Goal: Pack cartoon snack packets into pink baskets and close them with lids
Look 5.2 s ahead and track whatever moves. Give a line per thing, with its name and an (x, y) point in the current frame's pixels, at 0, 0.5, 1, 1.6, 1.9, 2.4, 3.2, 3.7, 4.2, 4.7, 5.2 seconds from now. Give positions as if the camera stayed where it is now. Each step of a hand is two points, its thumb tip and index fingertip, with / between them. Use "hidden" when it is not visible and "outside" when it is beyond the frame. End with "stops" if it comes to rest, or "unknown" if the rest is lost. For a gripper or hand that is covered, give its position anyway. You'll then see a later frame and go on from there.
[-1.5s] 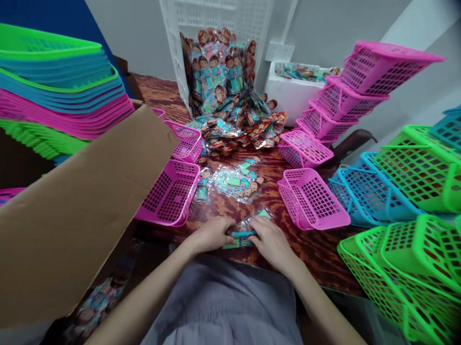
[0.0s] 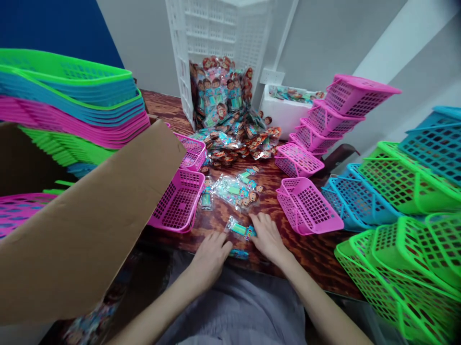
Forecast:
stack of cartoon snack packets: (238, 254) (238, 251) (232, 247) (232, 246) (232, 249) (234, 250) (234, 252) (238, 256) (236, 252) (241, 252) (241, 245)
cartoon snack packet: (207, 196) (207, 196) (210, 198) (206, 197) (215, 210) hidden hidden hidden hidden hidden hidden
cartoon snack packet: hidden hidden hidden hidden (258, 207) (255, 209) (232, 216) (236, 236) (236, 235) hidden hidden
left hand: (223, 252)/(228, 255) (220, 254)/(233, 250) (215, 250)/(223, 247) (218, 248)/(227, 238) (216, 248)/(227, 242) (216, 250)/(231, 234) (215, 250)/(227, 245) (215, 257)/(232, 246) (216, 253)/(227, 245) (227, 244)/(238, 239) (227, 245)/(238, 232)
right hand: (254, 234)/(249, 221) (229, 215)/(227, 220) (208, 201)/(208, 202) (207, 207)/(209, 199) (225, 217)/(215, 211) (265, 212)/(259, 204) (245, 223)/(231, 210) (252, 246)/(241, 235) (247, 246)/(238, 238) (241, 239)/(238, 240) (245, 192)/(244, 187)

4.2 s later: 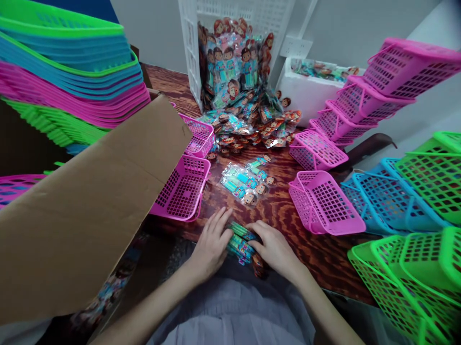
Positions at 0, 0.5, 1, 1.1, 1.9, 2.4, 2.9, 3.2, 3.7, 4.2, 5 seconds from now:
stack of cartoon snack packets: (241, 245) (246, 247) (247, 239) (248, 238) (243, 234) (238, 233) (240, 231) stops
cartoon snack packet: hidden hidden (245, 192) (245, 192) (235, 196) (241, 217) hidden hidden hidden hidden hidden
cartoon snack packet: hidden hidden hidden hidden hidden (245, 179) (246, 188) (241, 202) hidden hidden hidden
cartoon snack packet: hidden hidden hidden hidden hidden hidden hidden hidden (248, 176) (257, 168) (256, 171)
left hand: (220, 245)/(232, 237) (233, 236)/(244, 233) (232, 238)/(244, 225) (232, 237)/(242, 230) (225, 234)/(233, 230) (223, 232)/(232, 226) (221, 232)/(233, 224) (221, 231)/(234, 223) (221, 233)/(243, 217) (223, 233)/(237, 220) (224, 235)/(238, 218)
right hand: (253, 240)/(245, 231) (248, 233)/(244, 234) (253, 182)/(253, 176) (253, 185)/(255, 180) (239, 203)/(235, 186) (248, 187)/(249, 180) (254, 195)/(251, 190) (252, 206)/(247, 201) (251, 181)/(251, 181) (259, 176)/(259, 173) (261, 156)/(264, 153)

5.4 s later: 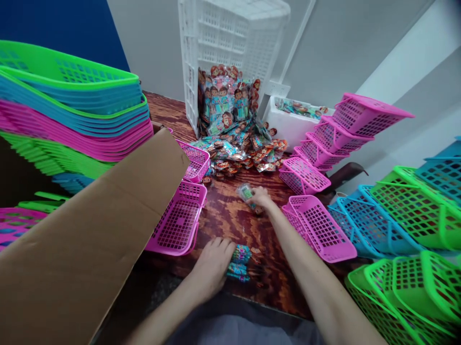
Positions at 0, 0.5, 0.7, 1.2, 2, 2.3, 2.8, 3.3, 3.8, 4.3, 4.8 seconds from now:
stack of cartoon snack packets: (239, 263) (239, 263) (238, 266) (236, 270) (236, 275) (243, 265) (243, 261) (244, 257) (242, 269) stops
cartoon snack packet: (247, 196) (235, 217) (233, 233) (236, 245) hidden hidden hidden hidden hidden hidden hidden
handful of cartoon snack packets: hidden hidden hidden hidden hidden hidden (228, 152) (232, 178) (237, 200) stops
cartoon snack packet: hidden hidden hidden hidden hidden hidden hidden hidden (230, 186) (237, 184) (244, 219)
left hand: (221, 268)/(236, 250) (221, 269)/(236, 250) (221, 270)/(237, 249) (216, 275)/(231, 256) (220, 268)/(240, 247) (233, 259)/(240, 240) unknown
right hand: (246, 201)/(248, 193) (241, 226)/(238, 198) (243, 242)/(236, 220) (251, 253)/(234, 244) (248, 259)/(231, 247) (242, 224)/(238, 224) (225, 153)/(224, 149) (252, 195)/(242, 184) (241, 184)/(238, 184) (234, 187)/(236, 187) (250, 228)/(246, 218)

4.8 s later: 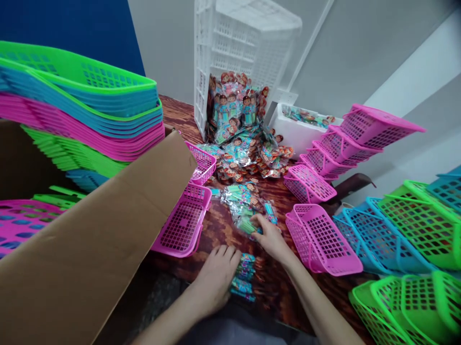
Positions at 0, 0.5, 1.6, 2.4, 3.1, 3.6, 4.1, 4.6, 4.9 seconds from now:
stack of cartoon snack packets: (244, 276) (244, 282) (246, 280) (247, 276) (247, 278) (247, 271) (247, 264) (238, 270) (235, 271)
cartoon snack packet: (248, 225) (245, 250) hidden hidden hidden hidden hidden hidden hidden
cartoon snack packet: (270, 213) (270, 213) (262, 233) (254, 257) hidden hidden hidden hidden hidden
cartoon snack packet: hidden hidden hidden (237, 187) (237, 189) (238, 190) (241, 236) hidden hidden
left hand: (225, 288)/(241, 256) (223, 291)/(242, 258) (228, 289)/(246, 256) (230, 285)/(245, 258) (231, 289)/(245, 255) (230, 282)/(246, 258) (237, 282)/(247, 254) (231, 275)/(241, 251) (230, 276)/(240, 255)
right hand: (253, 235)/(250, 224) (256, 261)/(243, 243) (263, 236)/(260, 233) (239, 191)/(234, 185) unknown

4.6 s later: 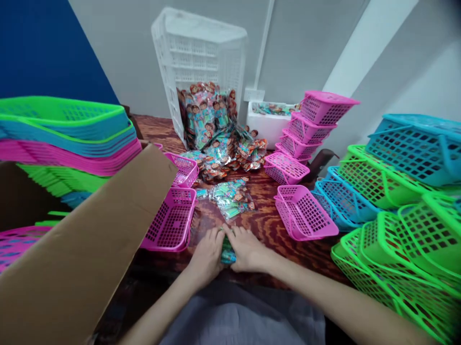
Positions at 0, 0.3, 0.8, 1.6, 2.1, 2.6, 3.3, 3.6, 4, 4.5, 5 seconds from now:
stack of cartoon snack packets: (228, 251) (225, 252) (236, 235) (316, 203) (295, 214) (286, 221) (281, 218) (286, 218) (287, 217) (286, 227) (284, 221)
pink plastic basket: (305, 213) (305, 213) (305, 213) (298, 209) (298, 219) (290, 221) (297, 224) (301, 221) (308, 220) stops
left hand: (222, 257)/(228, 235) (221, 258)/(227, 239) (207, 225)/(208, 216) (286, 200)/(277, 190) (278, 209)/(276, 190) (269, 218)/(268, 200) (272, 221)/(276, 202) (277, 219)/(283, 217) (282, 229)/(283, 236) (282, 228)/(281, 228) (276, 222)/(276, 227)
right hand: (233, 270)/(222, 223) (235, 278)/(221, 227) (238, 252)/(232, 222) (319, 198)/(314, 192) (294, 210)/(290, 209) (280, 216)/(279, 217) (288, 217)/(289, 208) (297, 215)/(292, 205) (298, 230)/(293, 211) (301, 229)/(290, 212) (293, 223)/(283, 214)

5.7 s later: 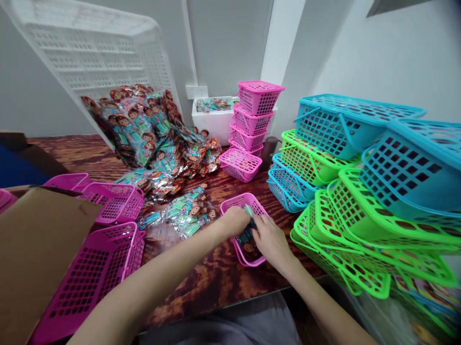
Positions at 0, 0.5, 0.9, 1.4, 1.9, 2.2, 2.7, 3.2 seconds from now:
stack of cartoon snack packets: (248, 230) (244, 226) (243, 227) (242, 226) (243, 226) (241, 230) (239, 227) (258, 206)
pink plastic basket: (250, 229) (250, 229) (250, 229) (246, 230) (246, 230) (243, 234) (247, 233) (260, 208)
left hand: (245, 222)/(246, 226) (238, 223)/(231, 228) (239, 233)/(234, 235) (232, 226)/(233, 225) (225, 225)/(218, 202) (225, 226)/(218, 203) (226, 225)/(218, 201) (226, 211)/(223, 202)
right hand: (255, 228)/(251, 215) (247, 233)/(246, 226) (246, 238)/(239, 220) (248, 233)/(243, 227) (246, 247)/(244, 252) (244, 234)/(242, 240) (233, 234)/(229, 216) (244, 222)/(241, 207)

